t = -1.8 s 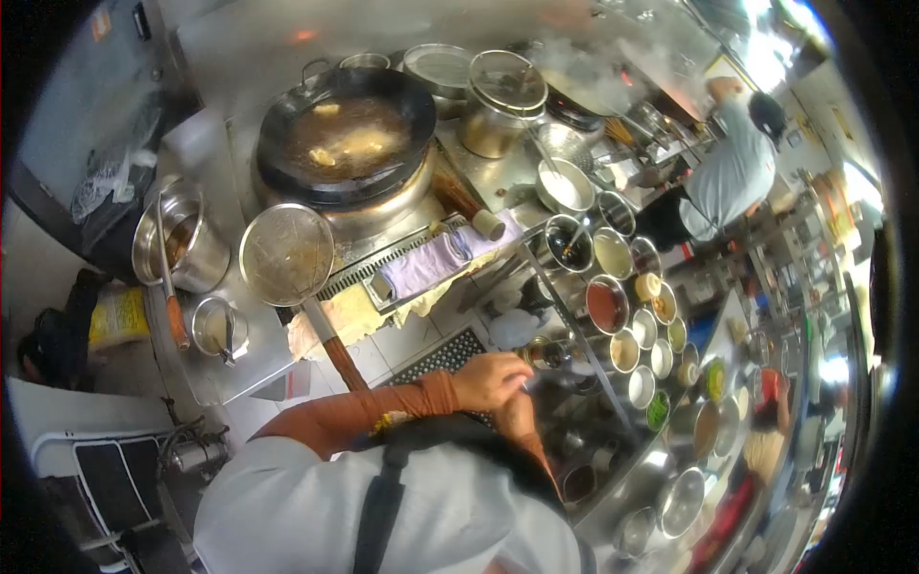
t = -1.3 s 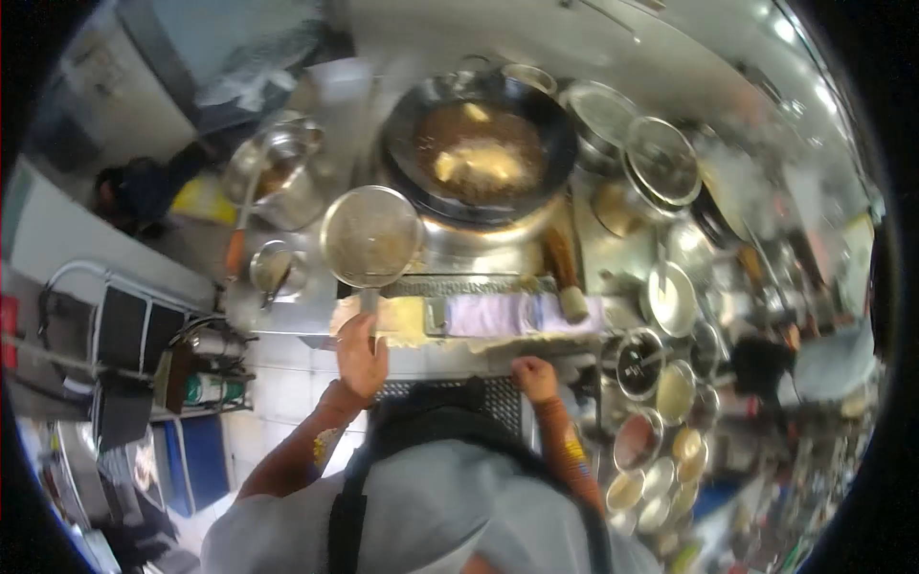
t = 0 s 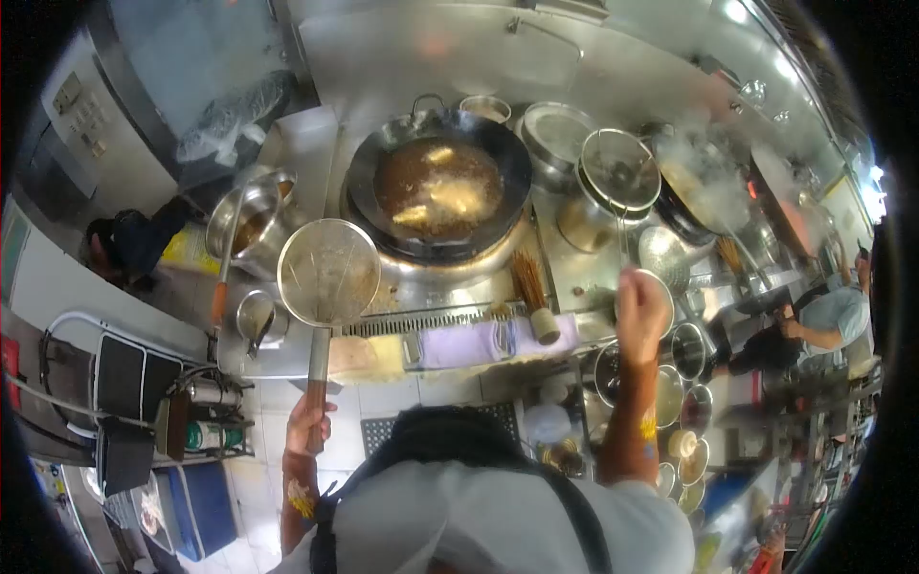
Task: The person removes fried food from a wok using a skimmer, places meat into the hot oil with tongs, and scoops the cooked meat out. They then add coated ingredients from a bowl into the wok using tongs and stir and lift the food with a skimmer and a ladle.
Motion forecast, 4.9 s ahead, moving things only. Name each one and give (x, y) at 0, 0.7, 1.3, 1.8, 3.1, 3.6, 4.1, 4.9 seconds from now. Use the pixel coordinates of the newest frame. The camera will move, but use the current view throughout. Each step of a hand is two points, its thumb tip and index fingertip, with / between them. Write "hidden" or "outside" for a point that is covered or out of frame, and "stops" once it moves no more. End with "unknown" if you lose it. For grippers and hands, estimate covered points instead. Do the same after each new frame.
wire mesh skimmer with wooden handle: (327, 284) (431, 170) (451, 171) (409, 130) (409, 181) (468, 182) (413, 172) (437, 156)
golden fried food pieces: (447, 197) (447, 197) (459, 203) (472, 190) (489, 196) (508, 193) (439, 195) (463, 155)
left hand: (319, 411)/(321, 391) (372, 250)/(377, 233) (384, 256)/(391, 230) (356, 226)/(359, 202) (388, 224)/(388, 223) (452, 224)/(452, 228) (371, 239)/(372, 234) (372, 250)/(385, 247)
right hand: (621, 282)/(623, 272) (527, 405)/(527, 399) (534, 400)/(533, 398) (545, 407)/(544, 407) (537, 414)/(533, 415) (546, 424)/(543, 427) (533, 438)/(529, 440) (513, 442)/(512, 447)

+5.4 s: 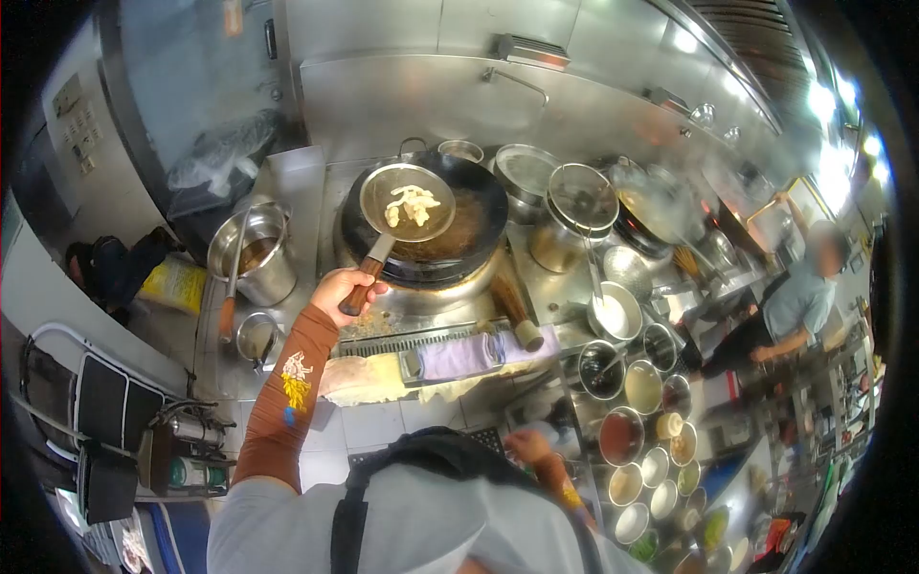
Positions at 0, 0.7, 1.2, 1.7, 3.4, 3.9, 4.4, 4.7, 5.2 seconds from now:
wire mesh skimmer with wooden handle: (404, 208) (415, 199) (421, 243) stops
steel mixing bowl: hidden hidden hidden hidden hidden hidden hidden outside (657, 365)
raw red meat pieces: hidden hidden hidden hidden hidden hidden outside (654, 545) (643, 369)
golden fried food pieces: (411, 205) (421, 226) hidden hidden hidden hidden hidden hidden hidden
left hand: (369, 276)/(377, 275) (359, 254)/(364, 234) (358, 343)/(365, 303) (423, 448)/(428, 436) (383, 484)/(377, 478) (452, 484)/(449, 477) (571, 497)/(581, 489) (516, 400)/(523, 388) (272, 347)/(266, 342)
right hand: (506, 438)/(504, 443) (503, 475)/(502, 483) (504, 520)/(507, 524) (496, 538)/(497, 538) (519, 562)/(520, 563) outside unknown

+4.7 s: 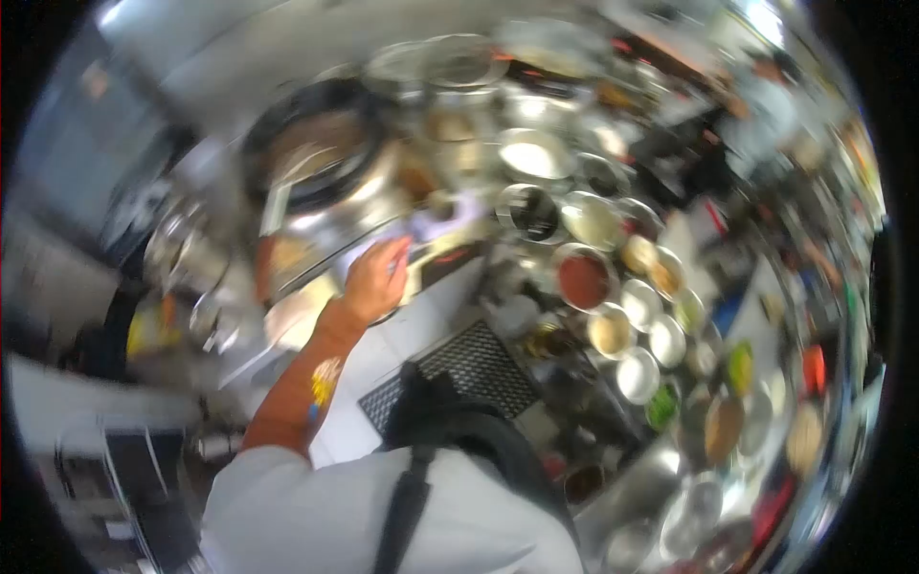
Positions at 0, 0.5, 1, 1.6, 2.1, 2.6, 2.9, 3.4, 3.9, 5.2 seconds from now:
metal tongs: hidden hidden (206, 340) (320, 113) (294, 120) (321, 98) (330, 102) (308, 108) (320, 109) (336, 115)
steel mixing bowl: (670, 522) (559, 171) (357, 107) (337, 96) (381, 76) (342, 80) (353, 80) (395, 73) (344, 86) (367, 99)
raw red meat pieces: (647, 398) (544, 182) (352, 109) (339, 87) (385, 73) (341, 68) (355, 73) (389, 74) (332, 80) (363, 82)
left hand: (405, 263)/(409, 247) (216, 321)/(212, 320) (206, 352)/(194, 354) (301, 135)/(297, 130) (278, 122)/(273, 121) (293, 121)/(289, 114) (304, 118)/(298, 114) (288, 119)/(281, 117) (291, 124)/(285, 118) (308, 120)/(311, 110)
right hand: (711, 544)/(705, 545) (605, 223)/(603, 222) (410, 126)/(411, 133) (371, 115)/(374, 121) (410, 97)/(411, 103) (378, 100)/(380, 106) (384, 101)/(386, 108) (417, 96)/(417, 102) (383, 100)/(384, 107) (407, 111)/(410, 117)

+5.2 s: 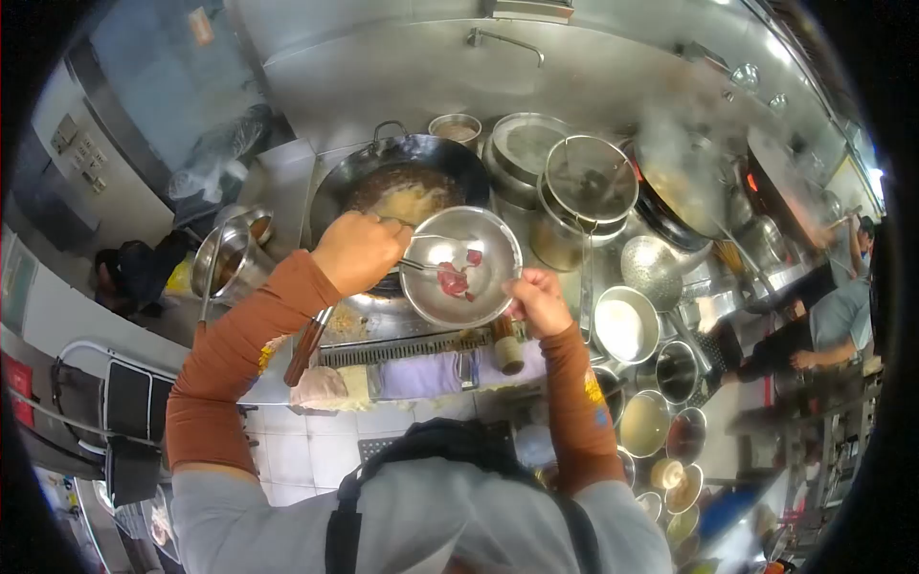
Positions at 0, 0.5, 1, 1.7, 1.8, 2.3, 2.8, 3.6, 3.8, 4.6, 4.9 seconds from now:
wire mesh skimmer with wooden handle: (327, 311) (327, 311) (327, 311) (327, 311) (327, 311) (327, 311) (327, 311) (327, 311) (327, 311) (327, 311) (308, 267)
long steel ladle: (211, 280) (211, 280) (211, 280) (211, 280) (211, 280) (211, 280) (211, 280) hidden hidden (234, 258) (346, 222)
metal tongs: (418, 264) (458, 260) (467, 251) (439, 207) (425, 199) (227, 319) (220, 372) hidden hidden (223, 371) (223, 371)
steel mixing bowl: (461, 267) (496, 253) (499, 242) (460, 195) (438, 187) (469, 280) (387, 402) outside outside hidden hidden
raw red meat pieces: (455, 277) (489, 260) (493, 252) (459, 204) (436, 198) hidden hidden hidden hidden hidden hidden
left hand: (381, 258)/(388, 245) (408, 283)/(406, 268) (423, 267)/(420, 258) (402, 221)/(398, 223) (397, 209)/(394, 211) (236, 342)/(235, 344) (210, 370)/(228, 373) (433, 560)/(440, 554) (425, 552)/(436, 543) (240, 330)/(247, 323) (297, 362)/(281, 325)
right hand: (507, 283)/(508, 293) (529, 281)/(524, 291) (524, 273)/(518, 283) (475, 220)/(481, 227) (454, 206)/(464, 210) (497, 319)/(495, 328) (424, 450)/(424, 459) outside outside (251, 364)/(258, 357) (320, 373)/(330, 353)

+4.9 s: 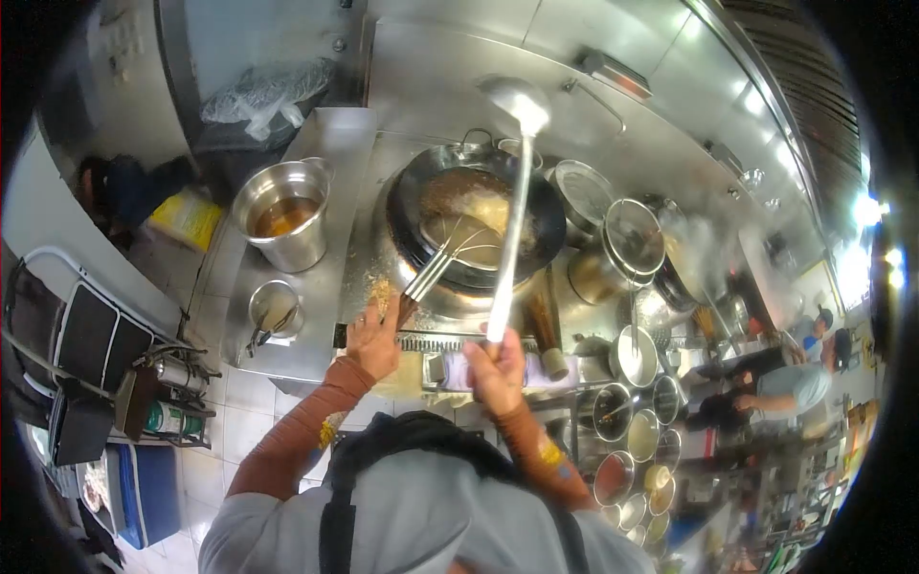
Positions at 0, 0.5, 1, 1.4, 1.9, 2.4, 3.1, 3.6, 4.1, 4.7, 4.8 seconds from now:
wire mesh skimmer with wooden handle: (461, 243) (470, 217) (477, 220) (494, 217) (482, 207) (483, 183) (470, 206) (485, 181) (464, 194) (440, 192) (438, 193)
long steel ladle: (517, 215) (571, 292) (527, 300) (576, 248) (550, 244) (542, 255) (528, 270) (537, 260) (564, 261) (715, 264) (709, 265)
golden fried food pieces: hidden (512, 250) (532, 258) (538, 231) (499, 207) (516, 175) (466, 202) (503, 167) (557, 195) (707, 255) (699, 257)
left hand: (398, 337)/(396, 293) (406, 295)/(413, 262) (473, 284)/(473, 282) (454, 286)/(464, 283) (425, 304)/(436, 296) (442, 293)/(448, 279) (410, 301)/(422, 293) (437, 293)/(443, 282) (448, 280)/(450, 276) (469, 311)/(467, 297) (470, 308)/(467, 296)
right hand: (468, 350)/(481, 331) (552, 369)/(571, 337) (513, 361)/(529, 330) (567, 336)/(587, 296) (557, 339)/(567, 302) (532, 330)/(547, 298) (534, 371)/(548, 331) (515, 334)/(532, 301) (610, 305)/(602, 308) (710, 283)/(709, 282) (704, 286)/(705, 281)

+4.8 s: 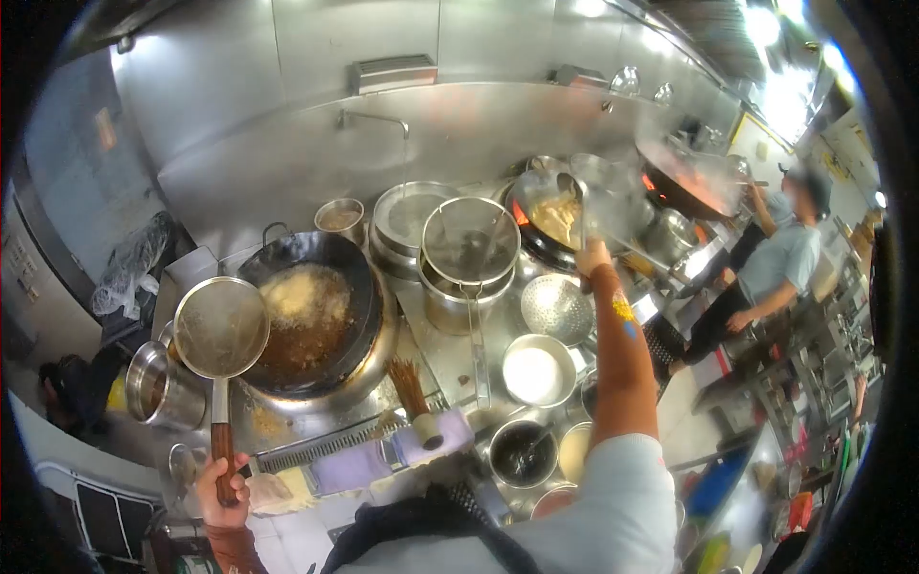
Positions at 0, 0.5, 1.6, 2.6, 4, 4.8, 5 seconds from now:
wire mesh skimmer with wooden handle: (221, 334) (226, 317) (242, 350) (273, 337) (217, 402) (233, 364) (268, 349)
long steel ladle: (582, 218) (590, 220) (304, 415) (347, 392) (130, 416) (137, 426) (137, 426)
left hand: (217, 461)/(220, 448) (219, 441)/(220, 429) (213, 421)/(209, 382) (244, 430)/(231, 390) (237, 498)/(235, 474) (224, 454)/(212, 420) (245, 422)/(238, 391)
right hand: (581, 250)/(582, 243) (584, 261)/(595, 243) (346, 499)/(362, 454) (385, 469)/(392, 429) (156, 458)/(146, 428) (310, 553)/(311, 535) (353, 564)/(356, 549)

